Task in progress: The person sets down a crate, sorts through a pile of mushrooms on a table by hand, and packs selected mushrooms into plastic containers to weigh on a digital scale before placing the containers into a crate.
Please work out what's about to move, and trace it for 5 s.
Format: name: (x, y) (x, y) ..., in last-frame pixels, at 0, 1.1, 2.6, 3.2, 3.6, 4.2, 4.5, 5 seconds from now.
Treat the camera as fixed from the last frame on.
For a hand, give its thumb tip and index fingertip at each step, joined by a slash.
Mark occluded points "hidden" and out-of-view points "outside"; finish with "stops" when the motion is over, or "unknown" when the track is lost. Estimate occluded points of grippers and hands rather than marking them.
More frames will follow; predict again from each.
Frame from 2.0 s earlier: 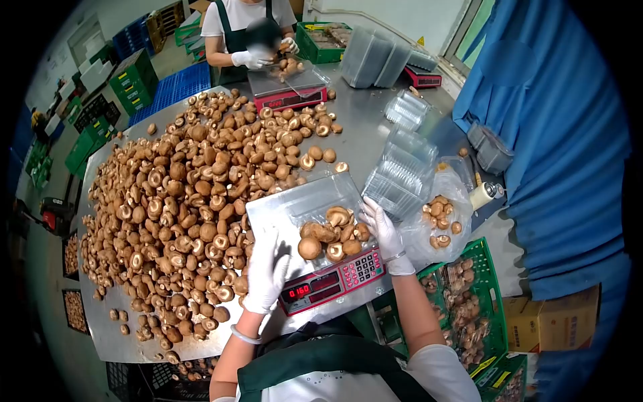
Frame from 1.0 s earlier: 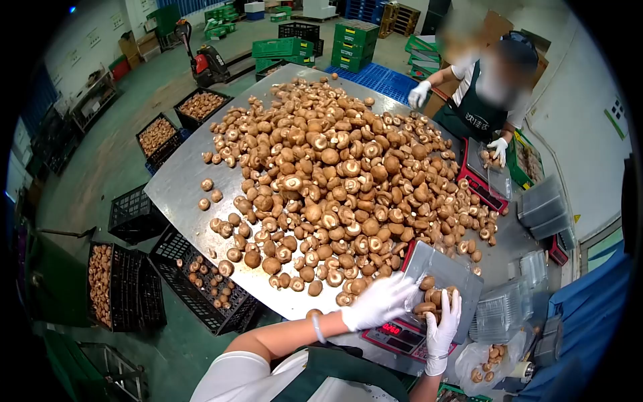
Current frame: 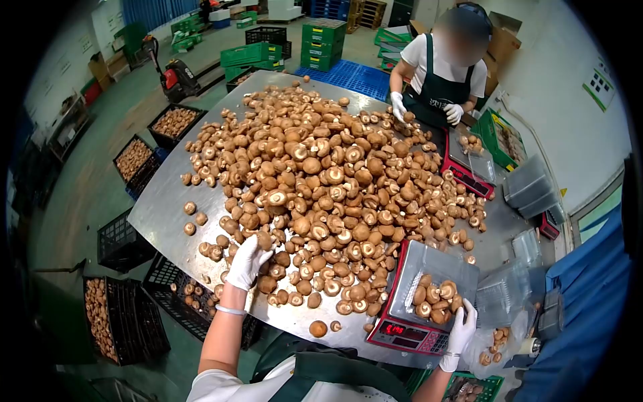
clear plastic clamshell container filled with mushrooms: (437, 297) (437, 297) (437, 297) (437, 297) (426, 291) (419, 290) (478, 336) (453, 389)
brown shiitake mushroom: hidden (246, 277) (332, 238) (425, 299) (426, 299) hidden hidden hidden
left hand: (255, 237)/(262, 233) (255, 288)/(245, 270) (324, 235)/(334, 230) (430, 312)/(438, 294) (399, 308)/(398, 288) (399, 311)/(397, 304) (437, 345)/(450, 334) (453, 373)/(468, 366)
right hand: (460, 311)/(465, 302) (451, 300)/(458, 288) (385, 324)/(392, 311) (451, 348)/(454, 338) (471, 266)/(465, 257) (447, 316)/(439, 316) (495, 363)/(494, 358) outside

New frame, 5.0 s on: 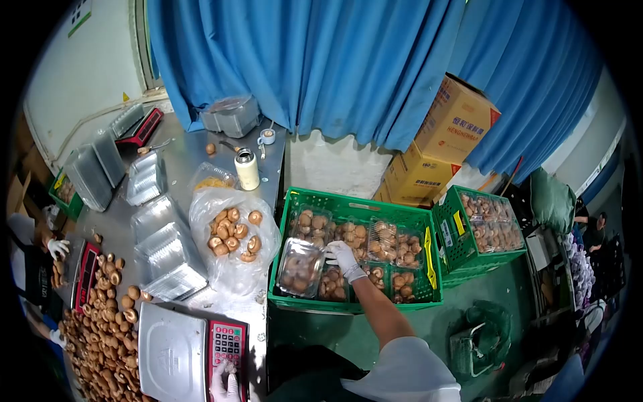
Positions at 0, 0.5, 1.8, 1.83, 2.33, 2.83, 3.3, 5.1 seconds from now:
left hand: (240, 379)/(226, 363) (229, 369)/(229, 364) (272, 336)/(270, 328) (267, 341)/(266, 333) outside outside outside unknown
right hand: (331, 245)/(330, 243) (327, 252)/(335, 236) (358, 262)/(359, 263) (357, 260)/(358, 259) (180, 269)/(179, 259) (141, 230)/(153, 236) (179, 375)/(170, 368) unknown

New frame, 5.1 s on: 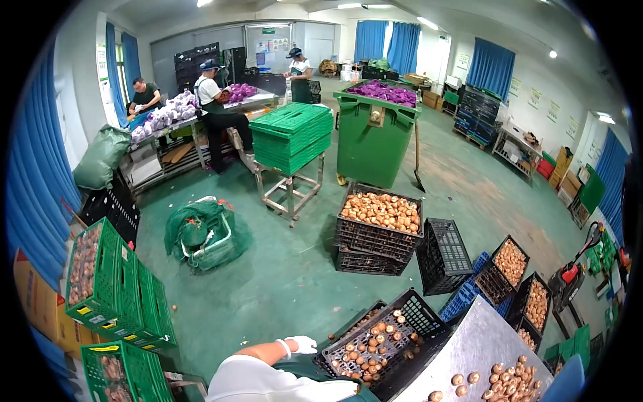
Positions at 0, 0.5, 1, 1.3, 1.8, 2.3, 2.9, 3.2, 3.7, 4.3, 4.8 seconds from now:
small brown shiitake mushroom: hidden hidden hidden hidden hidden hidden hidden hidden hidden outside (452, 386)

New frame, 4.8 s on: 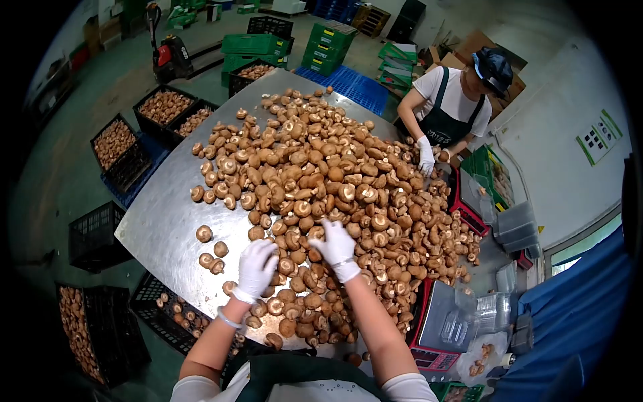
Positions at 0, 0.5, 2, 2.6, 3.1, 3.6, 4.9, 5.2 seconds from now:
large brown shiitake mushroom: (315, 253) (300, 264) (343, 291) (471, 330) hidden hidden (467, 340) (467, 340)
dark brown shiitake mushroom: hidden hidden (325, 312) (195, 300) hidden hidden hidden hidden
round brown shiitake mushroom: hidden hidden hidden hidden hidden hidden (283, 316) (315, 299)
left hand: (275, 258)/(274, 247) (295, 274)/(296, 257) (324, 321)/(327, 301) (197, 299)/(193, 292) (210, 330)/(202, 319) (203, 355)/(201, 344) (281, 328)/(281, 306) (270, 266)/(266, 249)
right hand: (314, 238)/(325, 229) (305, 265)/(300, 252) (345, 291)/(334, 276) (459, 329)/(475, 324) (307, 290)/(314, 255) (294, 290)/(295, 270) (294, 310)/(276, 302) (319, 283)/(308, 290)

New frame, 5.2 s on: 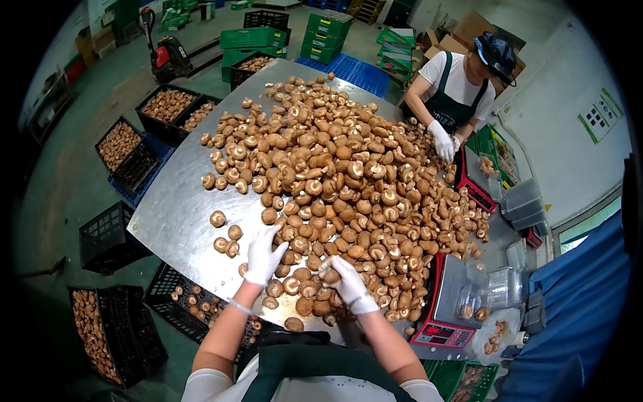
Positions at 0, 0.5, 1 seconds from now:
left hand: (285, 244)/(280, 227) (222, 262)/(222, 261) (278, 227)/(277, 217)
right hand: (333, 258)/(323, 266) (295, 258)/(296, 247) (304, 221)/(300, 213)

